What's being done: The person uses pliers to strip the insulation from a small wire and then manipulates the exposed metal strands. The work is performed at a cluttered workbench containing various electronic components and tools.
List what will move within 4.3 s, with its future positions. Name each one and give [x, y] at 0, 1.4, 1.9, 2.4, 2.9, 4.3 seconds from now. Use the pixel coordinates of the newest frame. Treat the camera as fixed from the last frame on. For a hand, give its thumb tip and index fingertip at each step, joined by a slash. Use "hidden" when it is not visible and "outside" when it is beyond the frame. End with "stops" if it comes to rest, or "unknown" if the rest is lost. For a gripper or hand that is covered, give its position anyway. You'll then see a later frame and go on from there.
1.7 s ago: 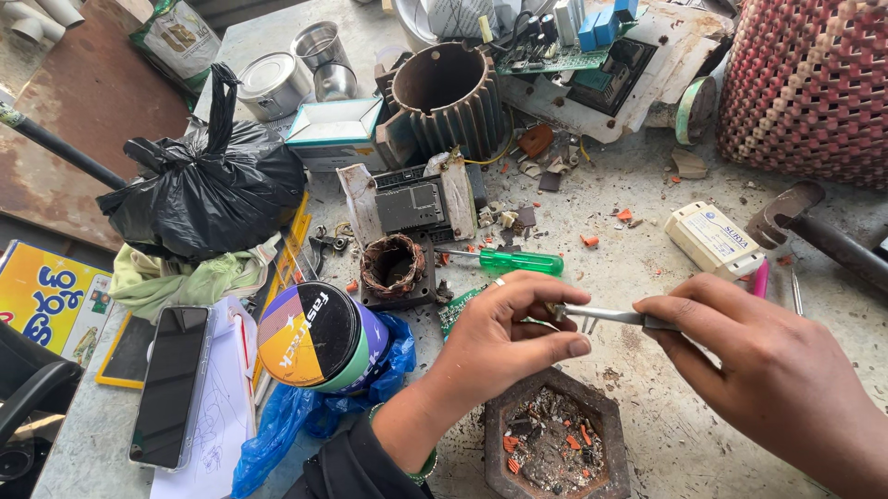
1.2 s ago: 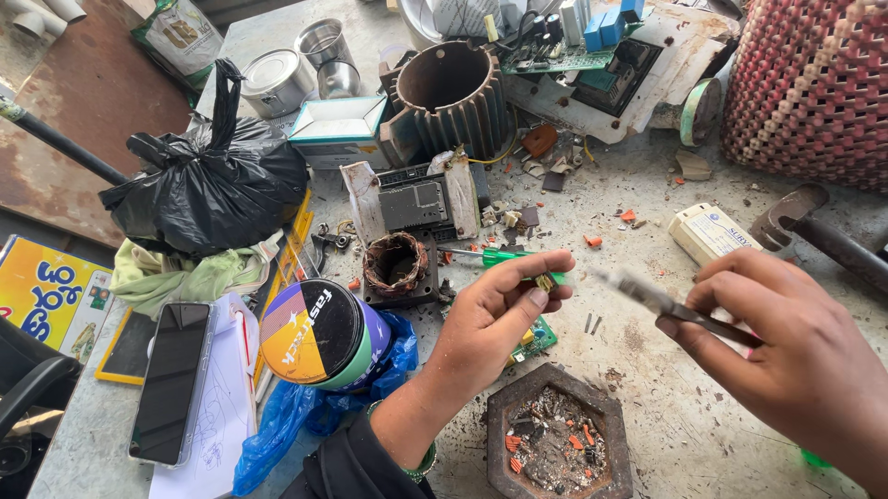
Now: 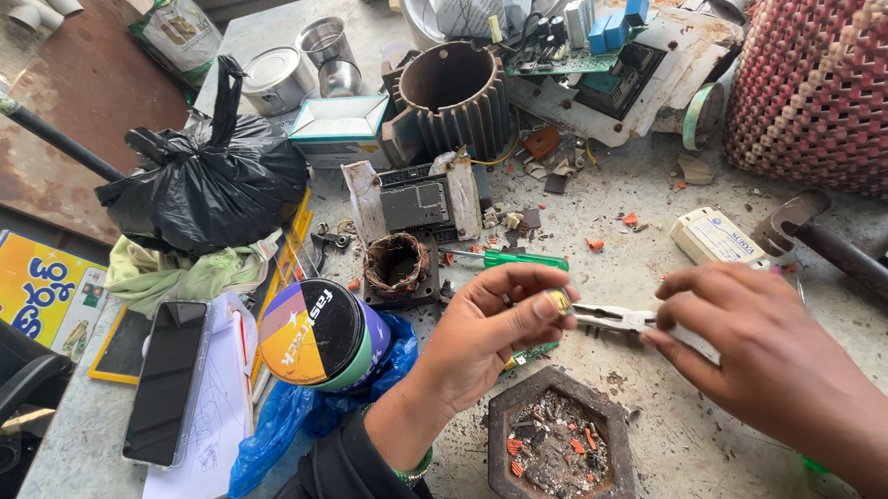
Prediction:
small yellow-taped wire coil component: [559, 301] [600, 359] [603, 359] [601, 349] [597, 337] [607, 359]
left hand: [545, 302]/[560, 280] [591, 366]/[585, 341] [592, 367]/[586, 344] [593, 364]/[592, 326] [592, 352]/[607, 321] [599, 371]/[612, 340]
right hand: [656, 347]/[666, 319] [624, 382]/[624, 354] [625, 380]/[630, 355] [626, 376]/[626, 346] [615, 380]/[623, 338] [623, 386]/[626, 364]

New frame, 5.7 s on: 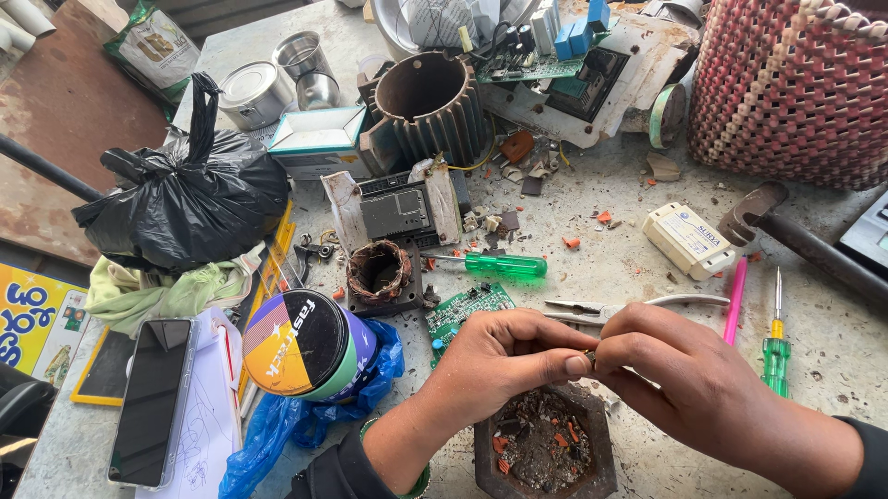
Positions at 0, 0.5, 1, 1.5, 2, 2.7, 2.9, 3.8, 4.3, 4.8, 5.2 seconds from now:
metal needle-nose pliers: [613, 313] [613, 313] [613, 313] [613, 313] [638, 321] [625, 320] [615, 334] [621, 301] [606, 318] [622, 359] [624, 323]
small yellow-taped wire coil component: [590, 359] [586, 348] [584, 347] [579, 345] [554, 307] [520, 278] [523, 279] [528, 293] [525, 282] [529, 301] [530, 280]
left hand: [576, 363]/[590, 341] [571, 349]/[587, 333] [575, 352]/[593, 334] [575, 358]/[589, 328] [551, 322]/[561, 290] [512, 288]/[518, 264] [515, 289]/[522, 264] [530, 304]/[524, 283] [525, 297]/[523, 268] [524, 314]/[540, 281] [524, 296]/[532, 268]
right hand: [599, 382]/[602, 364] [597, 371]/[605, 347] [606, 370]/[598, 353] [609, 360]/[599, 342] [650, 322]/[631, 281] [646, 330]/[640, 307] [621, 368]/[617, 310] [620, 329]/[608, 257] [611, 341]/[592, 307] [645, 344]/[610, 382] [621, 339]/[616, 321]

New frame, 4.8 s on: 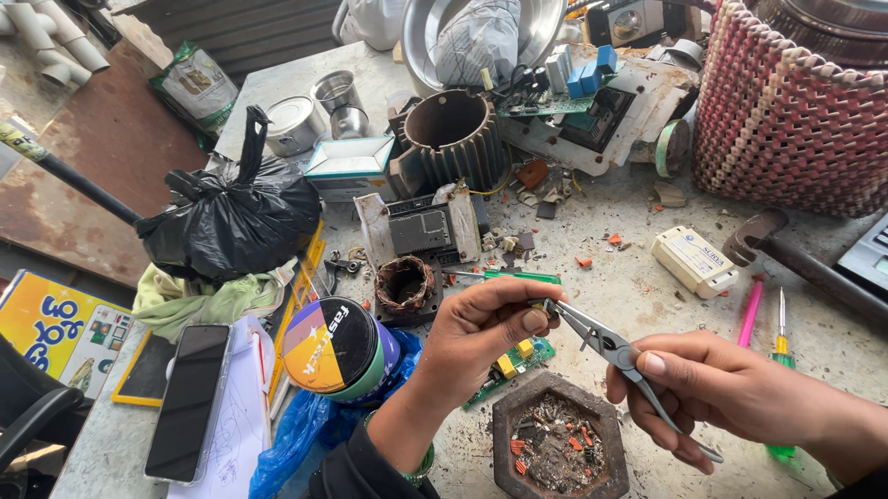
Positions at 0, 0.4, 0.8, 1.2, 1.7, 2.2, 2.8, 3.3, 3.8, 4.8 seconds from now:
metal needle-nose pliers: [627, 362] [629, 331] [619, 331] [660, 280] [627, 339] [635, 333] [651, 338] [639, 330] [632, 335] [623, 317]
small yellow-taped wire coil component: [542, 308] [543, 291] [543, 290] [531, 296] [545, 304] [575, 332] [589, 338] [571, 327] [541, 310] hidden
left hand: [538, 320]/[552, 290] [538, 305]/[544, 280] [540, 304]/[544, 280] [534, 304]/[535, 282] [549, 321]/[547, 285] [574, 349]/[578, 318] [579, 351]/[585, 325] [567, 335]/[559, 327] [549, 317]/[558, 297] [523, 320]/[524, 313]
right hand: [649, 349]/[617, 387] [627, 346]/[622, 331] [621, 335]/[600, 340] [643, 312]/[655, 283] [624, 366]/[612, 318] [616, 356]/[611, 324] [610, 351]/[607, 333] [633, 352]/[621, 319] [664, 337]/[641, 317] [642, 322]/[632, 297]

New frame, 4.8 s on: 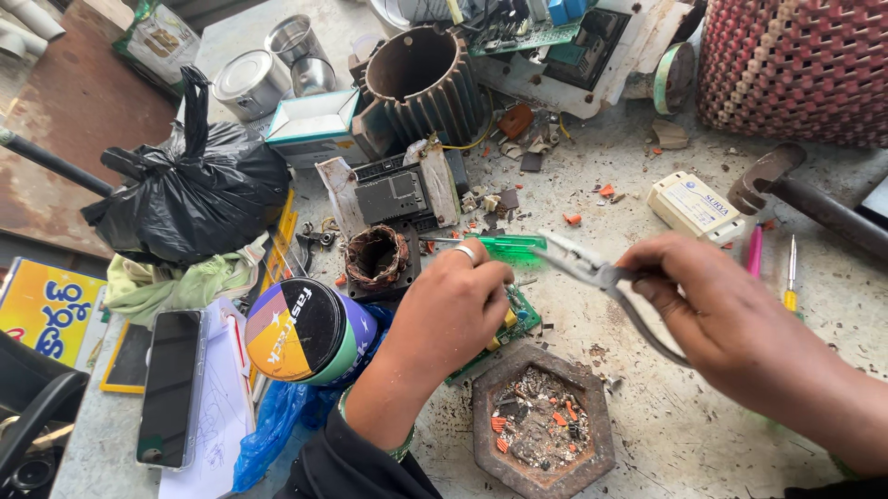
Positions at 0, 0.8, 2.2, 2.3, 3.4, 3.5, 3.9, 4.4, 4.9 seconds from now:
metal needle-nose pliers: [617, 281] [649, 271] [604, 329] [606, 321] [582, 292] stops
small yellow-taped wire coil component: hidden hidden [516, 274] [516, 267] [574, 322] [574, 318] [576, 315] [574, 319] [580, 326]
left hand: [506, 289]/[508, 281] [529, 279]/[552, 252] [503, 281]/[506, 259] [503, 278]/[508, 253] [567, 334]/[571, 295] [566, 334]/[571, 293] [568, 334]/[571, 289] [575, 337]/[574, 283] [577, 345]/[583, 299]
right hand: [638, 286]/[628, 258] [656, 288]/[616, 265] [612, 373]/[598, 323] [620, 363]/[610, 317] [610, 345]/[595, 316] [612, 342]/[596, 315] [608, 338]/[599, 307] [613, 341]/[599, 315] [610, 355]/[605, 326]

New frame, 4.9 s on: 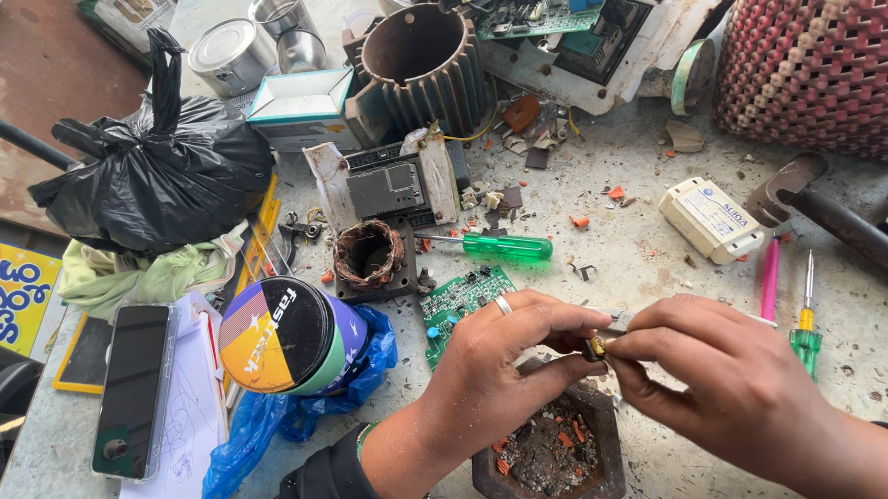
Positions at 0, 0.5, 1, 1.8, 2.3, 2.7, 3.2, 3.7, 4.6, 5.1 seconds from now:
metal needle-nose pliers: [627, 322] [627, 322] [627, 322] [627, 322] [627, 322] [627, 322] hidden hidden [640, 329] [657, 281]
small yellow-taped wire coil component: [594, 347] [590, 345] [591, 344] [591, 346] [590, 346] [587, 341] [586, 331] [594, 338] [546, 291] [530, 267]
left hand: [592, 369]/[604, 320] [594, 367]/[607, 305] [589, 364]/[601, 295] [592, 366]/[597, 286] [590, 366]/[603, 296] [578, 354]/[594, 301] [579, 336]/[592, 314] [574, 334]/[595, 319] [544, 307]/[551, 271] [530, 288]/[532, 251]
right hand: [623, 377]/[620, 346] [627, 362]/[619, 327] [614, 375]/[612, 337] [623, 375]/[608, 335] [616, 363]/[612, 335] [614, 354]/[610, 329] [613, 352]/[593, 328] [627, 380]/[598, 346] [682, 331]/[660, 298] [690, 309]/[679, 279]

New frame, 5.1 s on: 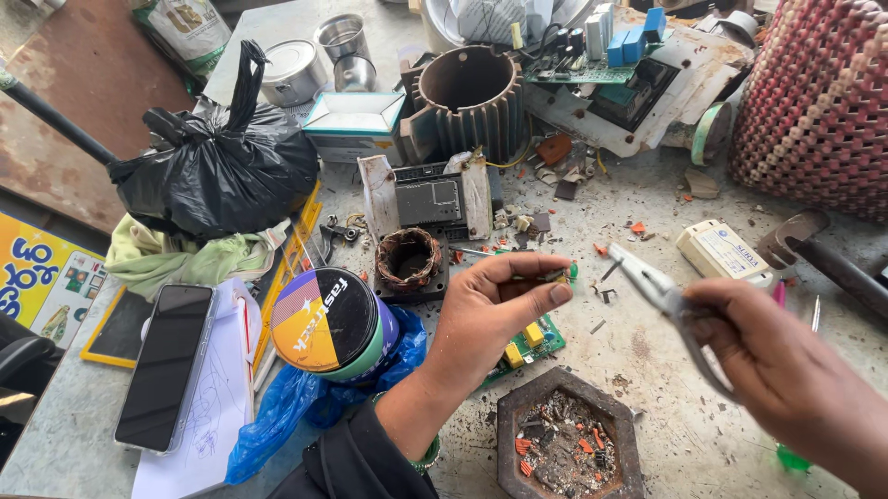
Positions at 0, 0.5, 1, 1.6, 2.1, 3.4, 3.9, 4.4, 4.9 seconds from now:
metal needle-nose pliers: [673, 302] [643, 328] [643, 331] [649, 321] [634, 340] [653, 316] [634, 348] [738, 258] [650, 312]
small yellow-taped wire coil component: [562, 279] [567, 287] [569, 295] [569, 293] [574, 298] [568, 298] [581, 297] [549, 285] [564, 291]
left hand: [561, 296]/[564, 266] [567, 301]/[574, 270] [575, 309]/[578, 281] [571, 309]/[567, 280] [575, 315]/[573, 290] [578, 320]/[569, 294] [569, 312]/[580, 286] [555, 298]/[561, 277] [553, 291]/[572, 273]
right hand: [696, 335]/[687, 308] [668, 352]/[659, 320] [640, 358]/[652, 317] [639, 353]/[632, 286] [649, 384]/[622, 304] [649, 340]/[650, 271] [648, 359]/[614, 371] [703, 297]/[704, 275] [668, 343]/[646, 296]

